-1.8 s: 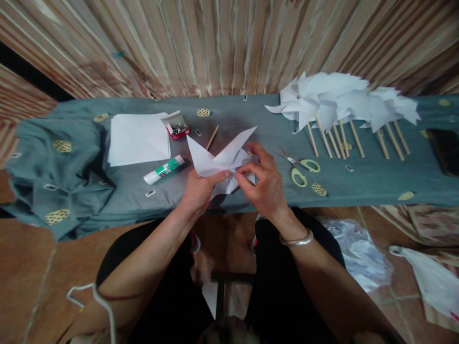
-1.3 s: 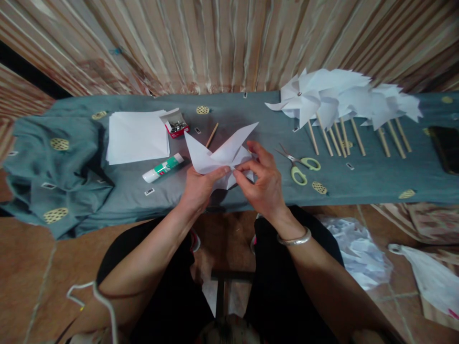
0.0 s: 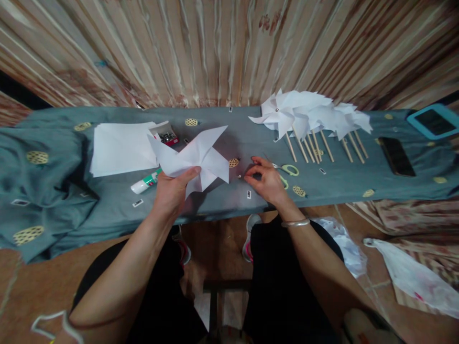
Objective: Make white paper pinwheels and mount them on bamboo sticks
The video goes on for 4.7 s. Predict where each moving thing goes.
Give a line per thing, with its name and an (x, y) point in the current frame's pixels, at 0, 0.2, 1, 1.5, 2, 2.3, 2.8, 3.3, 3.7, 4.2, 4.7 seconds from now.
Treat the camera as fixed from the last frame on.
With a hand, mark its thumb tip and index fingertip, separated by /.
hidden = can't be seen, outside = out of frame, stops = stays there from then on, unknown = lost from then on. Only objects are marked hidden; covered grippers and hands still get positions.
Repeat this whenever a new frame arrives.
white paper pinwheel: (196, 162) (198, 162) (195, 160) (218, 164) (221, 165) (221, 165) (221, 164) (221, 165) (222, 166) (219, 166) (222, 172)
small metal thumbtack: (240, 176) (239, 175) (238, 172) (230, 173) (228, 171) (227, 171) (227, 171) (227, 172) (228, 172) (226, 172) (226, 176)
left hand: (203, 167)/(193, 161) (203, 165)/(192, 160) (202, 164)/(192, 159) (221, 169)/(215, 164) (227, 171)/(219, 167) (226, 172)/(219, 167) (226, 172)/(219, 169) (225, 172)/(220, 172) (227, 174)/(222, 170) (226, 173)/(218, 167) (226, 177)/(219, 173)
right hand: (245, 178)/(246, 177) (253, 169)/(249, 169) (240, 174)/(236, 174) (233, 175)/(229, 173) (231, 174)/(229, 172) (230, 173)/(229, 173) (230, 173)/(228, 173) (230, 175)/(229, 174) (231, 174)/(229, 173) (227, 173)/(236, 155) (226, 178)/(244, 143)

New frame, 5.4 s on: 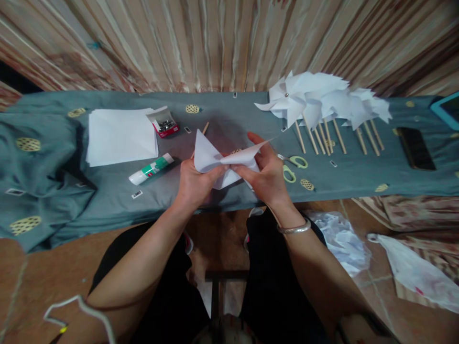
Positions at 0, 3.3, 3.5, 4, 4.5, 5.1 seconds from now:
white paper pinwheel: (225, 162) (225, 163) (226, 163) (226, 168) (240, 173) (263, 187)
bamboo stick: (204, 130) (204, 130) (204, 130) (204, 130) (196, 145) (237, 159)
right hand: (230, 165)/(245, 135) (227, 165)/(237, 146) (228, 166)/(237, 146) (230, 168)/(238, 150) (246, 174)/(251, 155) (275, 191)/(273, 169)

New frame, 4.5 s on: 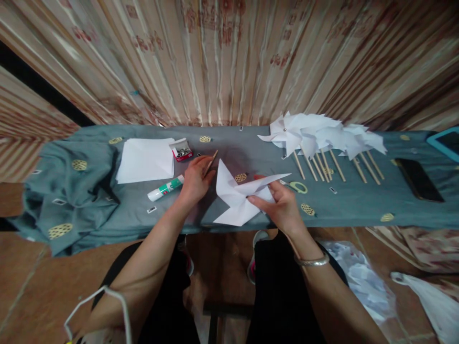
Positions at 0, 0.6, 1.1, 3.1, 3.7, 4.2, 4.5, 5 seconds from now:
white paper pinwheel: (243, 196) (261, 210) (238, 289) hidden (193, 303) (208, 296) (209, 295) (205, 298)
bamboo stick: (207, 169) (242, 184) (238, 232) (207, 225) (213, 235) (218, 245) (219, 249) (218, 252)
left hand: (213, 173)/(215, 160) (244, 189)/(244, 183) (234, 239)/(237, 232) (212, 232)/(214, 222) (219, 239)/(221, 231) (220, 253)/(220, 238) (218, 260)/(223, 241) (216, 261)/(222, 243)
right hand: (248, 198)/(253, 180) (271, 214)/(269, 195) (282, 288)/(307, 248) unknown

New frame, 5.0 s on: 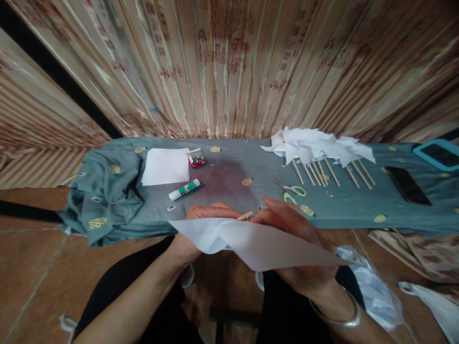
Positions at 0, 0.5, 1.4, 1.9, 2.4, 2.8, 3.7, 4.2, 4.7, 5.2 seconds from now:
white paper pinwheel: (239, 239) (242, 239) (239, 205) (240, 203) (239, 203) (240, 204) (240, 200) (236, 203) (235, 205) (236, 207)
small metal thumbtack: hidden hidden hidden hidden hidden hidden (242, 200) (238, 203) (238, 207) (239, 210)
left hand: (240, 228)/(241, 220) (242, 231)/(241, 222) (241, 212)/(237, 214) (240, 211)/(236, 214) (239, 212)/(235, 211) (241, 215)/(237, 210) (228, 208)/(226, 214) (239, 208)/(233, 200) (238, 207)/(231, 201) (239, 210)/(232, 204)
right hand: (258, 239)/(271, 199) (258, 235)/(263, 198) (245, 207)/(246, 199) (246, 205)/(244, 203) (245, 206)/(243, 206) (245, 206)/(244, 204) (244, 202)/(246, 200) (242, 205)/(243, 204) (241, 208)/(240, 198) (242, 212)/(238, 204)

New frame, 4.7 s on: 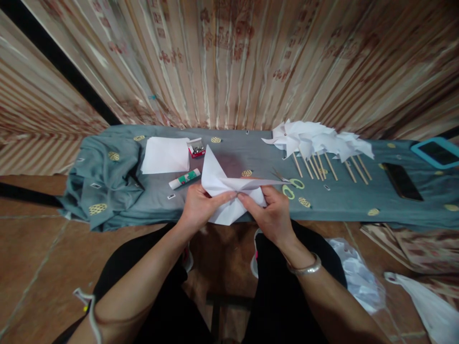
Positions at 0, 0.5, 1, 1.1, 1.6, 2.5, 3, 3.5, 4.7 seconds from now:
white paper pinwheel: (235, 192) (235, 195) (234, 197) (234, 200) (242, 219) (233, 207) (237, 209) (240, 211) (228, 207)
bamboo stick: hidden hidden (176, 221) (175, 220) (237, 204) (186, 216) hidden hidden (220, 251)
small metal thumbtack: (237, 194) (239, 198) hidden hidden hidden hidden (239, 210) hidden hidden
left hand: (237, 194)/(231, 189) (238, 197)/(232, 192) (238, 199)/(230, 197) (237, 202)/(227, 204) (235, 208)/(237, 209) (235, 206)/(230, 209) (240, 214)/(233, 213) (227, 215)/(231, 220) (230, 220)/(232, 215)
right hand: (240, 195)/(240, 185) (241, 199)/(238, 192) (243, 201)/(238, 193) (245, 207)/(238, 195) (253, 216)/(245, 192) (248, 208)/(240, 203) (240, 210)/(239, 210) (243, 214)/(241, 205) (230, 209)/(231, 206)

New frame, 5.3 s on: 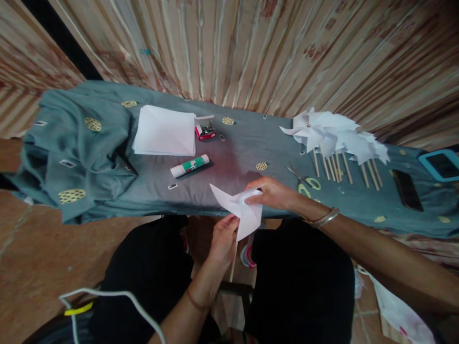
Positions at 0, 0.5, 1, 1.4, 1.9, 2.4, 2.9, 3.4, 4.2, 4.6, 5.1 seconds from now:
white paper pinwheel: (242, 203) (242, 202) (244, 203) (255, 225) (263, 230) (261, 229) (260, 228) (254, 209) (248, 203) stops
bamboo stick: (235, 252) (238, 249) (237, 245) (259, 207) (266, 211) (267, 211) (267, 211) (257, 226) (242, 250) stops
left hand: (248, 216)/(244, 214) (248, 216)/(246, 219) (247, 218)/(244, 223) (257, 222)/(253, 217) (261, 225)/(256, 218) (260, 225)/(255, 218) (261, 225)/(257, 219) (261, 221)/(257, 217) (260, 221)/(253, 215) stops
right hand: (247, 202)/(246, 203) (248, 201)/(247, 202) (249, 203)/(245, 204) (270, 227)/(263, 214) (287, 233)/(275, 218) (287, 231)/(275, 217) (286, 230)/(274, 216) (264, 209)/(262, 209) (252, 203)/(249, 199) (251, 204)/(249, 198) (249, 205)/(251, 199)

